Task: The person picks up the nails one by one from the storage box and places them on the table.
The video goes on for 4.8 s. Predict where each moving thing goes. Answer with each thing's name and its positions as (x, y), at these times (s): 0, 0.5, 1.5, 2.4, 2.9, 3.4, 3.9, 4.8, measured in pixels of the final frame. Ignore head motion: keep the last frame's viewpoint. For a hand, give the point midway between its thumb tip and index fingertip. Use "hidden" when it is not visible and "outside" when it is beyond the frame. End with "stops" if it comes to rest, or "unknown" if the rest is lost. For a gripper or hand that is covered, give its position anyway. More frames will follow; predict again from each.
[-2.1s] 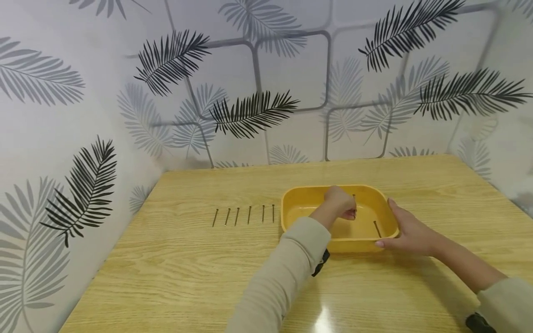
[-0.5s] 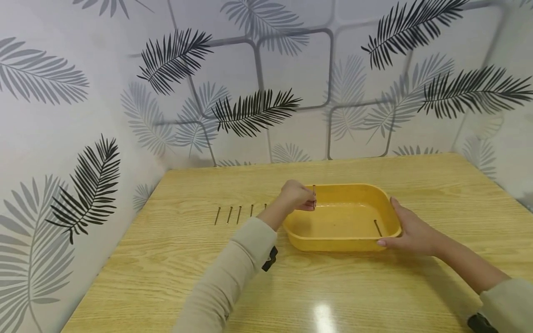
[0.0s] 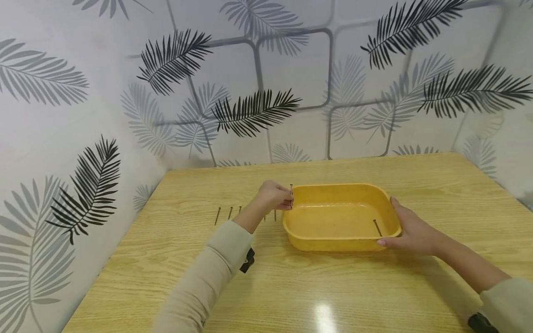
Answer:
dark metal nail: (291, 196) (271, 204) (242, 230) (236, 239) stops
left hand: (293, 194) (274, 200) (244, 224) (236, 229) (236, 229) (248, 213) (275, 197) (340, 202)

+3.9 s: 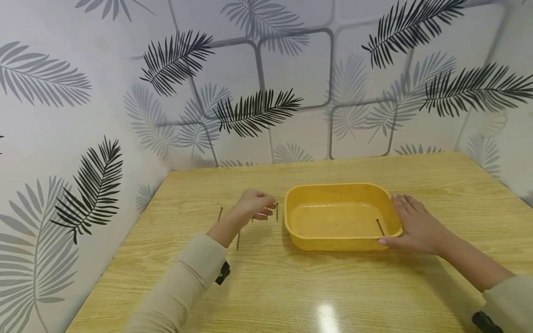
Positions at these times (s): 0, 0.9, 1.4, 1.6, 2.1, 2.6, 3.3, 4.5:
dark metal nail: (381, 228) (381, 228) (381, 228) (381, 228) (381, 228) (383, 228) (389, 225) (359, 210)
left hand: (276, 197) (342, 202) (352, 207) (357, 209) (368, 213) (375, 213) (380, 213) (352, 205)

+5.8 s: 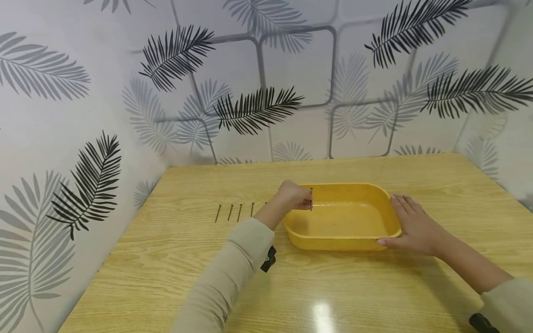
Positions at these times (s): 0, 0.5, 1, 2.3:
dark metal nail: (311, 199) (284, 203) (267, 215) (251, 237)
left hand: (310, 194) (286, 198) (269, 209) (252, 228)

